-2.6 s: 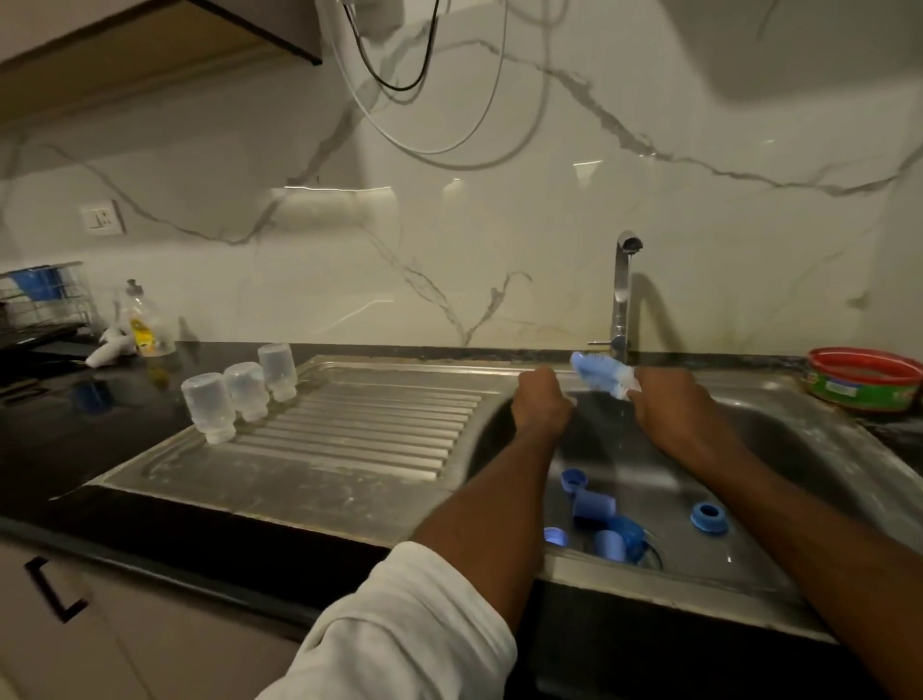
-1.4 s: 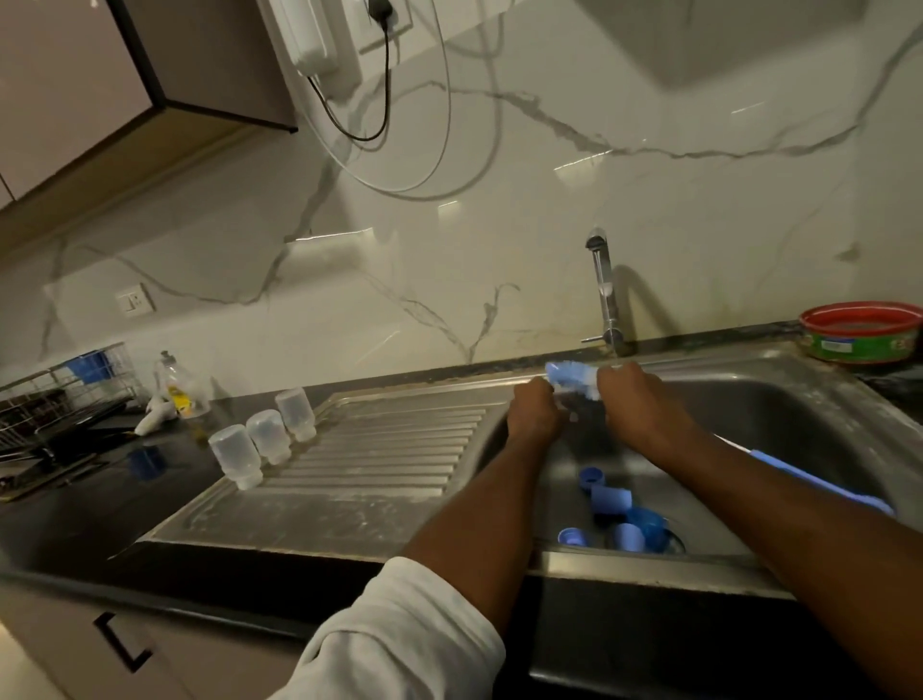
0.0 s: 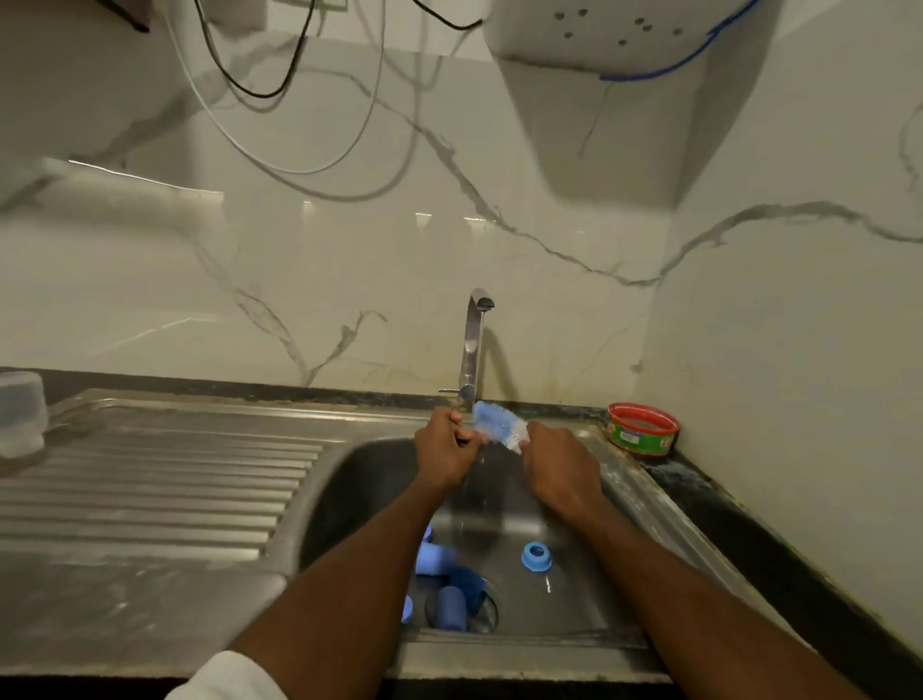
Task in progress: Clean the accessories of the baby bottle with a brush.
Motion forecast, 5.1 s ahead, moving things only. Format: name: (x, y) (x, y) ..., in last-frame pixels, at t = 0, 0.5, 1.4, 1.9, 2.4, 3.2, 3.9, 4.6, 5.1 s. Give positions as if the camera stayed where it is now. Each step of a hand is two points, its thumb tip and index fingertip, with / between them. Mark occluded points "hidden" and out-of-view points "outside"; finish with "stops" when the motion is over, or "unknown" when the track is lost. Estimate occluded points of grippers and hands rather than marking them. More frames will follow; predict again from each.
blue and white bottle brush: (502, 426) (502, 413) (507, 414) (513, 403) (524, 387) (496, 424) (506, 421) (523, 433) (528, 432)
clear silicone bottle nipple: (466, 429) (463, 432) (481, 424) (485, 424) (480, 415) (461, 420) (459, 424) (459, 438) (464, 448)
left hand: (481, 439)/(461, 425) (469, 440)/(447, 421) (486, 424)/(467, 421) (493, 427)/(476, 423) (480, 424)/(455, 411) (475, 435)/(461, 421) (459, 426)/(437, 411) (472, 445)/(462, 434) (473, 452)/(461, 427)
right hand: (520, 452)/(527, 444) (532, 436)/(536, 439) (517, 429)/(508, 438) (525, 418)/(509, 432) (535, 393)/(526, 403) (514, 443)/(527, 435) (525, 446)/(533, 437) (536, 452)/(542, 449) (543, 443)/(551, 444)

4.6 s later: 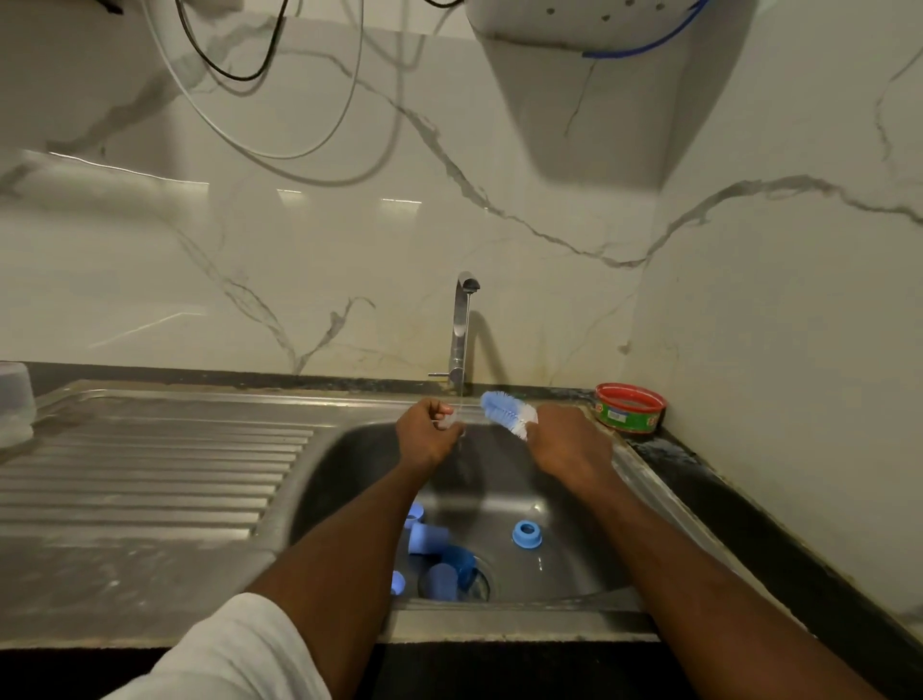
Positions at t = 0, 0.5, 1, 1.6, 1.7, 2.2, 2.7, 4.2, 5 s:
blue and white bottle brush: (511, 413) (516, 412) (510, 421) (496, 423) (495, 424) (488, 427) (482, 437) (483, 452) (493, 459)
left hand: (462, 426)/(451, 416) (462, 433)/(450, 409) (452, 442)/(455, 428) (451, 431)/(453, 415) (451, 432)/(453, 419) (457, 437)/(457, 424) (461, 448)/(463, 433) (462, 441)/(460, 424) (468, 453)/(466, 444)
right hand: (523, 430)/(529, 428) (530, 421)/(539, 423) (529, 417)/(541, 414) (513, 421)/(517, 396) (515, 422)/(516, 397) (505, 421)/(515, 412) (506, 437)/(508, 419) (496, 445)/(495, 473) (492, 431)/(512, 443)

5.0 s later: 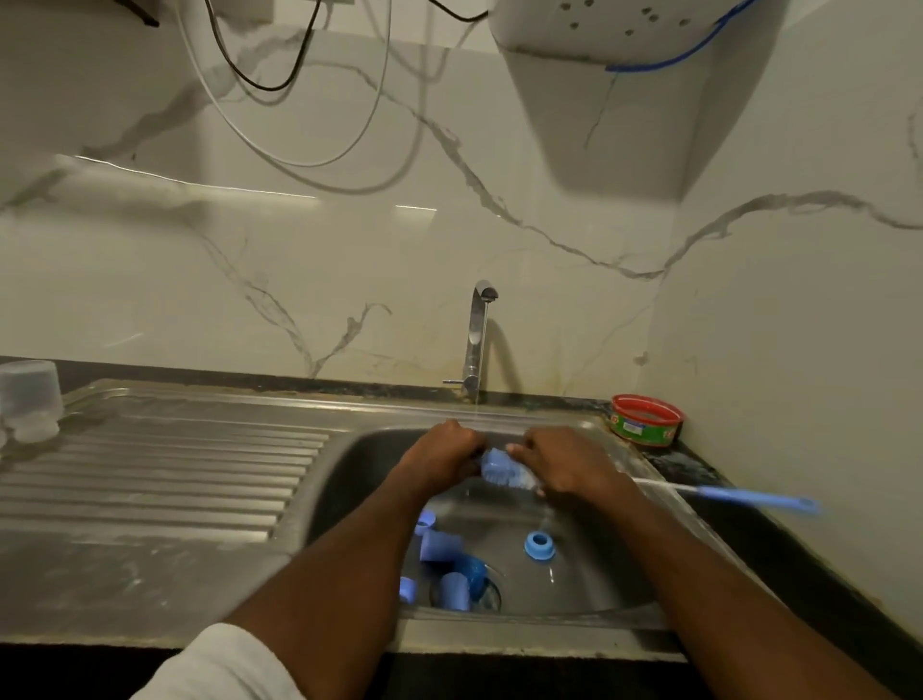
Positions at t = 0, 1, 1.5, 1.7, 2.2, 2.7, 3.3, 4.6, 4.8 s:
blue and white bottle brush: (508, 469) (507, 460) (523, 473) (526, 480) (529, 462) (524, 452) (524, 465) (535, 444) (535, 443)
clear silicone bottle nipple: hidden hidden (478, 432) (469, 446) (477, 438) (473, 457) (480, 462) (467, 442) (464, 438)
left hand: (482, 462)/(480, 453) (474, 465)/(473, 451) (481, 441)/(474, 430) (478, 448)/(468, 440) (477, 441)/(474, 436) (477, 459)/(478, 451) (493, 468)/(491, 466) (473, 447)/(468, 438) (469, 444)/(462, 442)
right hand: (507, 441)/(527, 454) (516, 452)/(527, 457) (537, 465)/(545, 461) (535, 469)/(547, 467) (539, 460)/(547, 454) (542, 463)/(537, 439) (536, 465)/(533, 446) (542, 450)/(553, 438) (547, 451)/(554, 437)

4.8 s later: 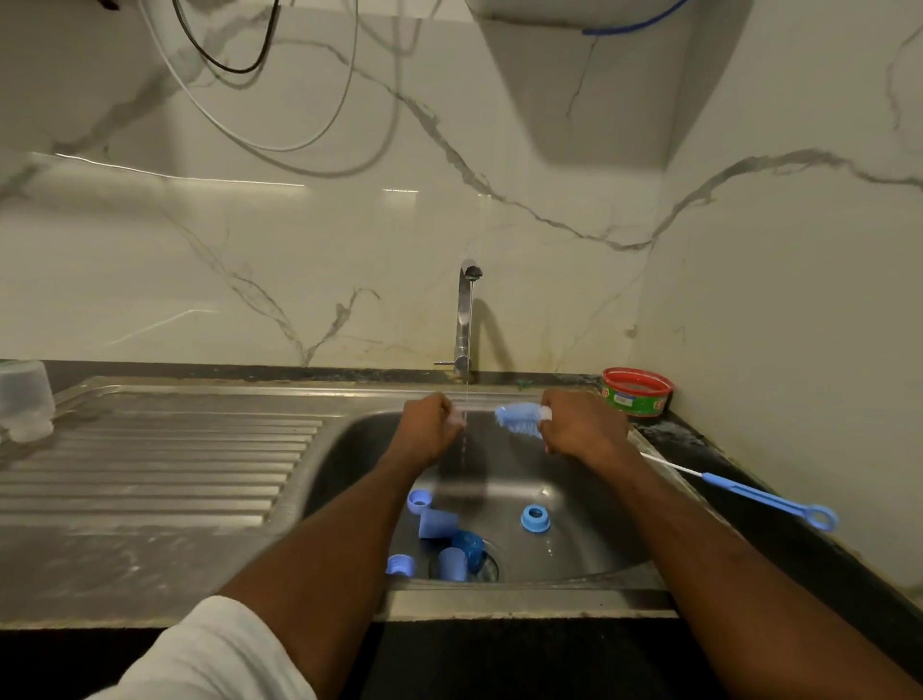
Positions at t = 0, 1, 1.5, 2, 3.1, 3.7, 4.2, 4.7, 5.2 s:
blue and white bottle brush: (525, 419) (519, 411) (489, 424) (375, 413) (67, 462) (151, 390) (430, 403) (495, 473) (504, 455)
clear silicone bottle nipple: (456, 417) (467, 379) (439, 451) (243, 418) outside outside outside stops
darker blue translucent bottle cap: (469, 548) (469, 548) (469, 548) (469, 548) (469, 548) (469, 548) (469, 548) (463, 531) (458, 515)
left hand: (461, 423)/(454, 421) (471, 385)/(474, 391) (443, 445)/(437, 433) (242, 427)/(239, 413) outside (79, 416)/(69, 406) (383, 437)/(379, 434) (456, 590)/(483, 578) (445, 525)/(471, 504)
right hand: (537, 425)/(543, 412) (532, 415)/(536, 403) (501, 423)/(509, 415) (391, 420)/(395, 402) (100, 465)/(118, 431) (187, 395)/(194, 370) (443, 404)/(450, 390) (504, 481)/(521, 487) (514, 455)/(525, 461)

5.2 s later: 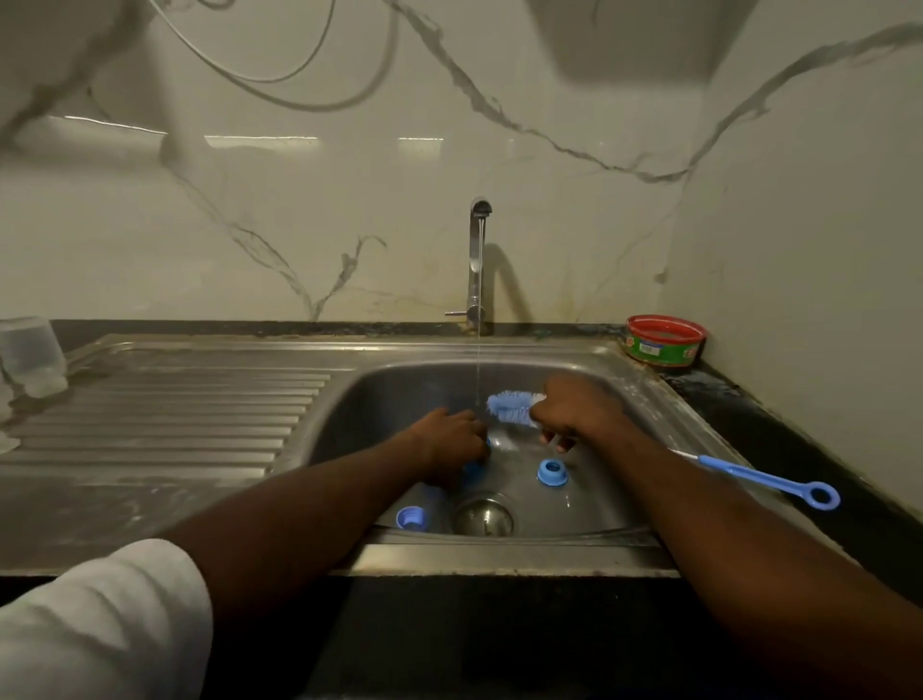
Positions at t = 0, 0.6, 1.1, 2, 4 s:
blue and white bottle brush: (518, 407) (521, 397) (520, 400) (527, 399) (486, 340)
clear silicone bottle nipple: hidden hidden hidden (470, 389) (455, 346)
light blue bottle cap: hidden (432, 469) (447, 457) stops
light blue bottle cap: (464, 501) (451, 481) (455, 478) (463, 473) (463, 473)
darker blue translucent bottle cap: (472, 468) (474, 456) (475, 447) stops
left hand: (458, 478)/(485, 457) (470, 469)/(486, 478) (475, 513)/(483, 494) (472, 385)/(470, 388) (474, 342)/(447, 332)
right hand: (529, 407)/(541, 414) (521, 399)/(543, 408) (539, 397)/(546, 408) (531, 401)/(548, 413) (521, 386)/(535, 368)

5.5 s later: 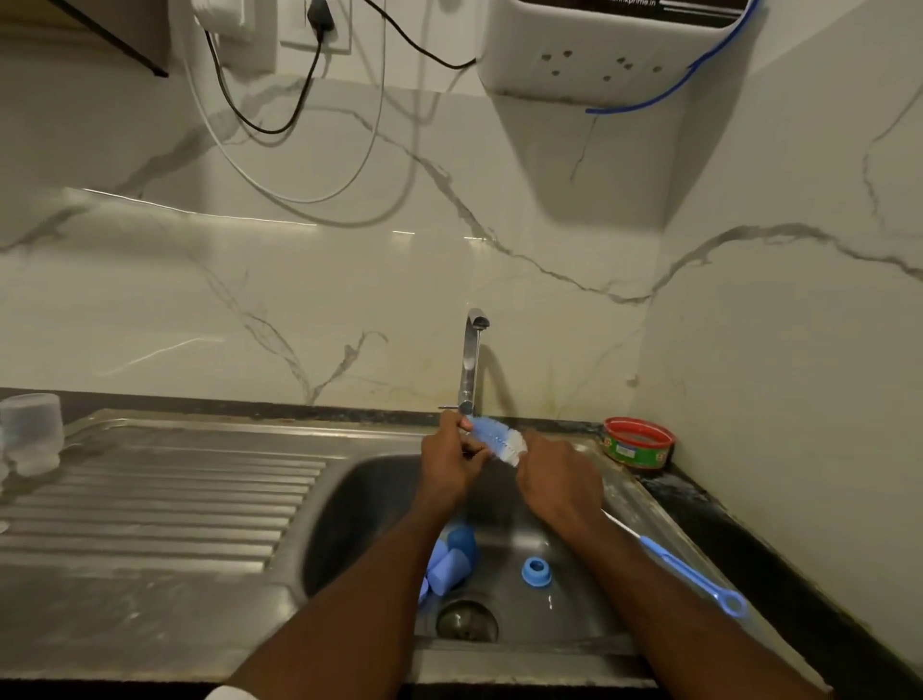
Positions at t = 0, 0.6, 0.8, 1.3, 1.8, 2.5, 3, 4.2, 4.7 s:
blue and white bottle brush: (498, 439) (512, 415) (498, 418) (498, 421) (504, 421) (522, 434) (515, 434) (492, 436) (501, 435)
clear silicone bottle nipple: (470, 439) (498, 431) (473, 424) (467, 427) (480, 432) (491, 429) (475, 437) (454, 433) (466, 434)
left hand: (487, 452)/(469, 431) (496, 429)/(499, 424) (479, 428)/(480, 422) (476, 425)/(478, 420) (484, 433)/(487, 429) (498, 431)/(466, 422) (487, 443)/(467, 430) (459, 441)/(445, 425) (468, 441)/(458, 426)
right hand: (527, 454)/(529, 437) (531, 440)/(543, 423) (518, 440)/(531, 426) (517, 439)/(530, 425) (520, 438)/(534, 429) (551, 448)/(556, 444) (543, 443)/(551, 434) (517, 444)/(529, 429) (525, 444)/(537, 436)

